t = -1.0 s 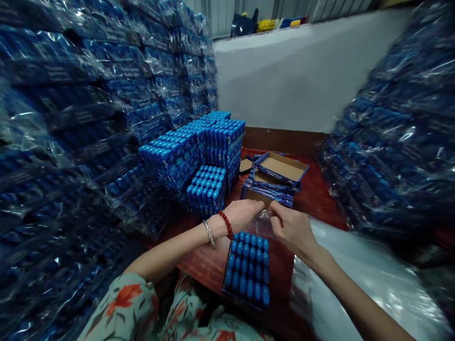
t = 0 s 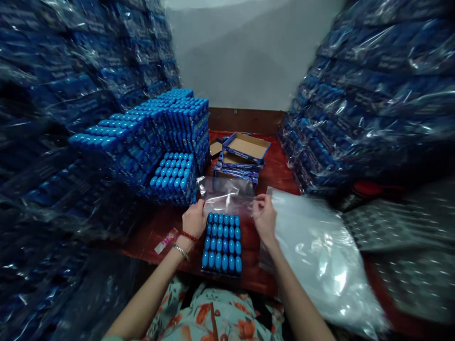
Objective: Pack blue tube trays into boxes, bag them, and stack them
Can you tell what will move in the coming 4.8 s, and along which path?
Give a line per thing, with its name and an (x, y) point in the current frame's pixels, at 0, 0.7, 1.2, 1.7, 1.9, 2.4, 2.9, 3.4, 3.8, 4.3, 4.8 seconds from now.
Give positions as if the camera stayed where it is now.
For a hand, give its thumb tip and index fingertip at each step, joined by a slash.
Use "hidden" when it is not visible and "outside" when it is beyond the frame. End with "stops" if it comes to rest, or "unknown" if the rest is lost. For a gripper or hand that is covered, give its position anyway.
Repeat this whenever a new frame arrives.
box of blue tubes: (222, 244) (222, 244) (222, 244) (222, 244) (222, 244) (219, 246) (213, 230) (209, 227) (195, 234) (193, 234) (186, 226)
clear plastic bag: (226, 195) (219, 210) (223, 212) (221, 214) (221, 233) (219, 256) (221, 219) (217, 210) (207, 219) (205, 218) (205, 211)
left hand: (202, 206)/(204, 204) (199, 218)/(203, 218) (200, 239)/(201, 239) (199, 228)/(200, 233) (189, 263)/(197, 265) (195, 281)/(195, 282) (191, 203)/(192, 208) (185, 185)/(198, 190) (187, 186)/(199, 186) (187, 196)/(197, 192) (172, 195)/(187, 192)
right hand: (256, 200)/(255, 196) (243, 217)/(241, 217) (242, 240)/(239, 235) (243, 234)/(238, 235) (254, 271)/(243, 265) (241, 287)/(240, 285) (254, 204)/(247, 201) (245, 172)/(248, 176) (192, 188)/(187, 183) (200, 169)/(196, 171) (262, 222)/(248, 203)

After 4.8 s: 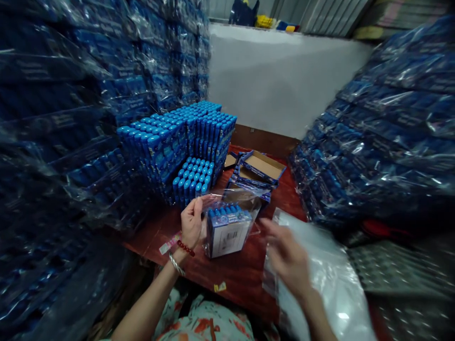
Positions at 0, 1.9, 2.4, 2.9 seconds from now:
box of blue tubes: (228, 230) (224, 242) (200, 261) (222, 262)
clear plastic bag: (230, 220) (223, 240) (201, 263) (220, 264)
left hand: (201, 198)/(211, 198) (188, 222)/(199, 225) (181, 238)/(190, 243) unknown
right hand: (282, 241)/(274, 220) (252, 233)/(244, 229) (214, 297)/(207, 287) (244, 273)/(231, 268)

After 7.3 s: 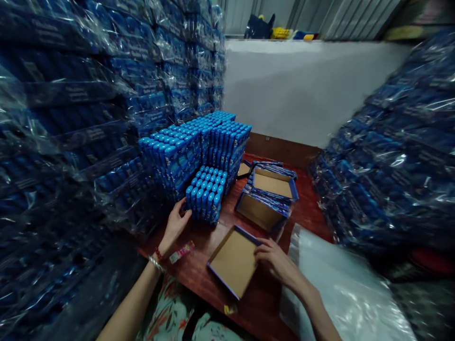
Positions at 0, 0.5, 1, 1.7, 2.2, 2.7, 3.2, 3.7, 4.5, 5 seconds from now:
blue cardboard display tray: (235, 261) (222, 284) (222, 284) (226, 282) (230, 275) (233, 269) (230, 280) (231, 286) (234, 281) (234, 281)
block of blue tubes: (206, 189) (208, 190) (221, 260) (223, 277) (227, 271) (231, 266) (232, 272) (234, 278) (235, 272) (235, 272)
left hand: (192, 209)/(186, 198) (206, 207)/(198, 192) (211, 285)/(200, 256) (211, 310)/(204, 275) unknown

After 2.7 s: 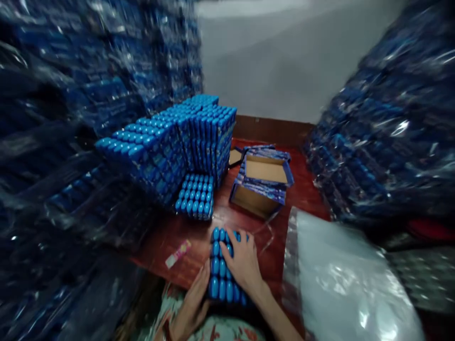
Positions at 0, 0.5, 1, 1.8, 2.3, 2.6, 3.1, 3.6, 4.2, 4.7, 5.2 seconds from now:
blue cardboard display tray: (227, 277) (226, 286) (228, 290) (233, 283) stops
block of blue tubes: (227, 266) (229, 273) (232, 278) (233, 274) stops
clear plastic bag: hidden hidden hidden hidden hidden hidden (343, 293) (351, 300) (346, 303) (358, 308) (315, 275)
right hand: (224, 244)/(226, 229) (226, 247)/(231, 231) (230, 249)/(235, 236) (266, 224)/(279, 228) outside unknown

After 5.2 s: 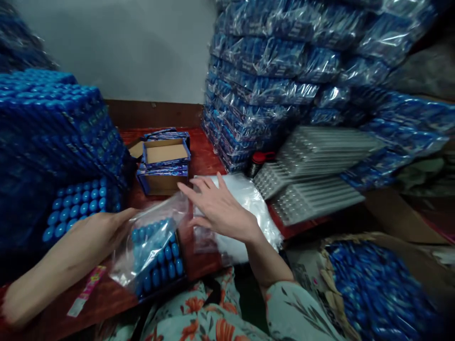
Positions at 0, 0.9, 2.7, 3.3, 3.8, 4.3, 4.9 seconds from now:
blue cardboard display tray: (159, 265) (159, 265) (159, 265) (161, 275) (142, 244) (129, 237) (129, 237)
block of blue tubes: (157, 256) (157, 256) (157, 256) (159, 268) (139, 234) (127, 226) (127, 225)
clear plastic bag: (179, 216) (131, 209) (139, 233) (154, 261) (114, 244) (90, 237) (82, 232)
right hand: (186, 215)/(178, 194) (181, 199)/(180, 190) (179, 248)/(177, 253) (189, 284)/(184, 279) (176, 208)/(176, 211) (165, 181)/(173, 181) (166, 174)/(175, 166)

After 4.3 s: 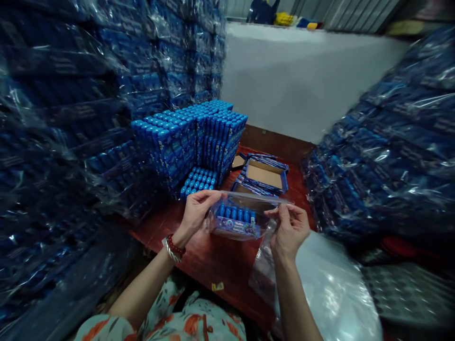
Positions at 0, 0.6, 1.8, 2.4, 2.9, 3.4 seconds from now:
blue cardboard display tray: (235, 226) (235, 225) (229, 216) (233, 218) (244, 229) (241, 228)
block of blue tubes: (235, 217) (235, 215) (226, 206) (236, 209) (246, 221) (241, 217)
clear plastic bag: (240, 214) (241, 209) (230, 210) (230, 215) (238, 224) (236, 223)
left hand: (221, 193)/(223, 196) (224, 183)/(228, 187) (211, 183)/(219, 190) (228, 240)/(240, 240) (235, 268)/(244, 268) (216, 253)/(226, 254)
right hand: (282, 204)/(285, 207) (286, 198)/(296, 196) (341, 245)/(329, 242) (228, 221)/(221, 209) (274, 212)/(268, 216) (259, 216)/(253, 220)

